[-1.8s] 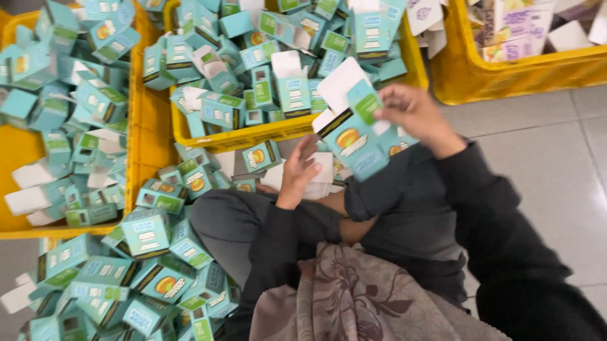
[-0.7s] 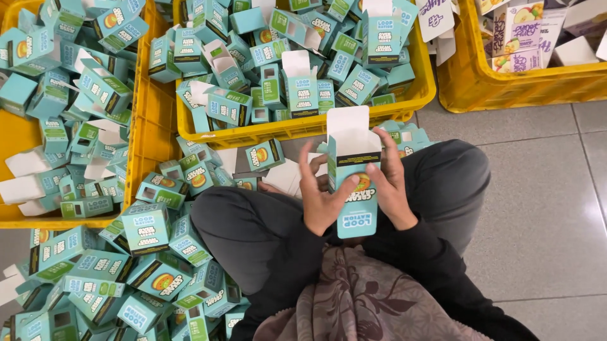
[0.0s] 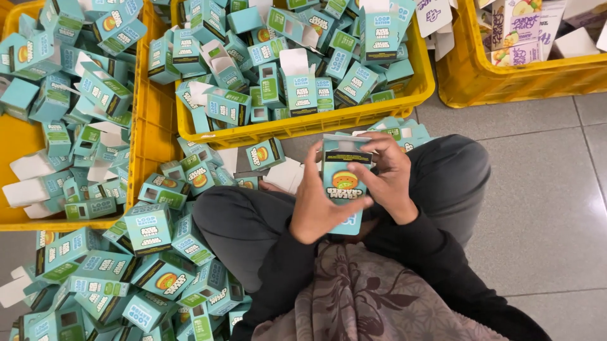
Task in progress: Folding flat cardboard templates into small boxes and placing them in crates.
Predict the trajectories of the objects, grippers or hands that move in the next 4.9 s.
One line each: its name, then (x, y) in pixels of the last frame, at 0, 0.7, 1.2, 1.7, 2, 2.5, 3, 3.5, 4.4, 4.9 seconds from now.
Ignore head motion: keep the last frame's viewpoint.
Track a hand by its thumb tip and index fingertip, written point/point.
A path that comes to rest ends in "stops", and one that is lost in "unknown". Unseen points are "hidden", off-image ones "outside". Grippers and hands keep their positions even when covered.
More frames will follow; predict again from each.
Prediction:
teal cardboard box: (345, 182) (345, 181) (341, 181) (333, 182) (282, 143) (281, 144) (287, 146) (289, 147) (289, 148) (298, 159)
white cardboard insert: hidden hidden hidden hidden (321, 162) (321, 162) (313, 165) (311, 136) (282, 149) (294, 161)
left hand: (373, 198)/(322, 141) (361, 200)/(305, 141) (357, 197)/(301, 141) (360, 189)/(311, 134) (263, 136)/(273, 132) (263, 143)/(283, 143) (269, 144)/(286, 145) (272, 140)/(284, 146) (273, 139)/(285, 144) (278, 142)/(297, 150)
right hand: (348, 165)/(363, 150) (352, 152)/(346, 146) (340, 160)/(335, 148) (333, 159)/(339, 143) (341, 117)/(335, 105) (325, 186)/(322, 143) (328, 167)/(316, 157) (325, 142)/(314, 133) (294, 149)/(285, 153) (319, 159)/(311, 134)

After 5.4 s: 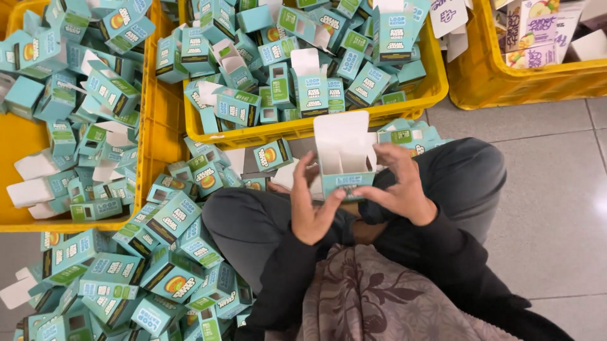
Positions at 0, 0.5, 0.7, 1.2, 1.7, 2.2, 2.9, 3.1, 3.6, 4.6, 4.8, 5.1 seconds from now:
teal cardboard box: (344, 169) (351, 198) (348, 197) (346, 197) (344, 195) (346, 188) (338, 186) (335, 182) (334, 184) (113, 227) (120, 240) (117, 253)
white cardboard insert: (343, 163) (351, 186) (348, 187) (347, 188) hidden hidden hidden hidden hidden hidden hidden hidden
teal cardboard box: hidden hidden hidden (407, 146) (407, 146) (407, 146) (407, 146) (407, 146) (407, 146) (407, 146) (407, 146) (385, 138)
left hand: (346, 194)/(307, 153) (357, 213)/(341, 183) (351, 215)/(337, 185) (346, 210)/(336, 182) (350, 212)/(313, 172) (364, 211)/(310, 155) (360, 204)/(304, 153) (355, 198)/(296, 152) (363, 202)/(304, 152) (121, 218)/(85, 215) (121, 237)/(97, 225) (99, 264)/(96, 250)
right hand: (356, 193)/(377, 143) (363, 209)/(366, 187) (360, 216)/(384, 153) (356, 211)/(362, 192) (348, 199)/(361, 187) (352, 177)/(350, 162) (351, 170)/(336, 161) (345, 178)/(344, 147) (341, 187)/(342, 169) (391, 160)/(389, 143) (388, 163)/(385, 149) (400, 149)/(392, 138)

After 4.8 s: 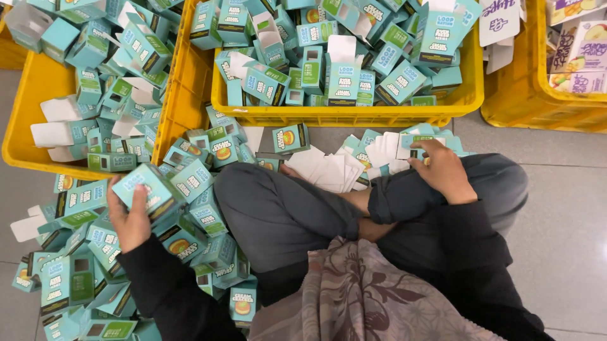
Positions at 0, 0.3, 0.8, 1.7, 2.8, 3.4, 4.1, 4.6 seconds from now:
teal cardboard box: (147, 192) (138, 207) (157, 203) stops
teal cardboard box: (414, 145) (420, 136) (412, 137) (421, 139) (301, 171) stops
left hand: (140, 192)/(119, 177) (115, 215)/(113, 202) (107, 222)/(71, 218) (200, 196)/(176, 189) (310, 177)/(301, 175) stops
right hand: (414, 163)/(414, 148) (429, 150)/(423, 137) (424, 157)/(419, 126) (477, 129)/(471, 111) (383, 157)/(354, 133) (404, 138)/(404, 136) (367, 160)/(370, 142) (343, 155)/(338, 147)

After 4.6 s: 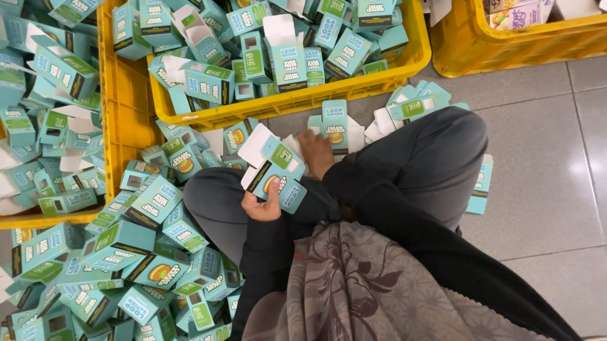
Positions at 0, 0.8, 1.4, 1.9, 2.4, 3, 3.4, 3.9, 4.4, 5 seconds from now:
teal cardboard box: (274, 170) (274, 168) (274, 166) (275, 166) (274, 162) (299, 149) (304, 161) (311, 158) (319, 182) (312, 170)
flat teal box template: (332, 125) (329, 128) (328, 131) (324, 136) (354, 87) (389, 128) stops
left hand: (279, 175)/(271, 178) (277, 173)/(270, 177) (277, 172)/(270, 175) (278, 171)/(270, 174) (279, 171)/(270, 171) (298, 160)/(296, 153) (311, 158)/(269, 137) (300, 156)/(257, 123) (311, 174)/(294, 157) (323, 175)/(271, 142)
right hand: (311, 147)/(304, 140) (328, 137)/(350, 120) (367, 92)/(358, 98) (337, 146)/(347, 131) (376, 81)/(369, 72) (315, 173)/(320, 125) (303, 186)/(306, 141) (317, 153)/(316, 104) (322, 168)/(322, 153) (324, 160)/(329, 138)

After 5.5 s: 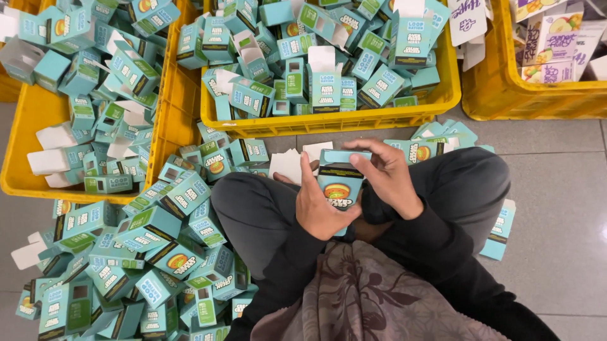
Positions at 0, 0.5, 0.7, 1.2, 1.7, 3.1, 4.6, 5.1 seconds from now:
teal cardboard box: (340, 185) (336, 187) (338, 188) (290, 157) (238, 144) (250, 139) (262, 132) (262, 134)
white cardboard insert: hidden hidden hidden hidden (299, 166) (313, 170) (262, 133) (259, 135)
left hand: (357, 203)/(302, 154) (354, 205)/(296, 155) (356, 206)/(300, 154) (308, 157)/(264, 125) (226, 146)/(250, 136) (234, 134)/(253, 132) (249, 130)/(259, 134) (245, 125)/(261, 130)
right hand: (348, 157)/(345, 148) (348, 170)/(336, 158) (339, 180)/(328, 156) (331, 129)/(328, 99) (305, 174)/(307, 156) (332, 184)/(323, 166) (265, 142)/(262, 144) (279, 136)/(258, 135)

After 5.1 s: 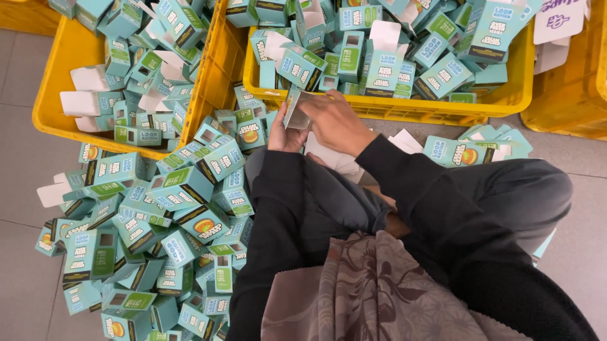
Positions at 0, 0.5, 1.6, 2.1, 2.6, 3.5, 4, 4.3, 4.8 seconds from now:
teal cardboard box: (299, 109) (299, 114) (381, 167) (392, 200) (389, 199) stops
white cardboard insert: (302, 112) (299, 123) (384, 160) (396, 185) hidden hidden hidden hidden hidden
left hand: (282, 98)/(297, 104) (287, 100)/(299, 106) (382, 180)/(358, 143) (393, 203)/(386, 183) (391, 205)/(357, 157) (394, 204)/(371, 157) (386, 198)/(369, 157) (381, 195)/(369, 158) (380, 193)/(378, 178)
right hand: (321, 114)/(299, 110) (303, 127)/(295, 123) (395, 185)/(407, 146) (406, 205)/(415, 192) (403, 204)/(410, 196) (404, 184)/(400, 173) (401, 180)/(396, 172) (394, 199)/(394, 169) (391, 197)/(398, 174)

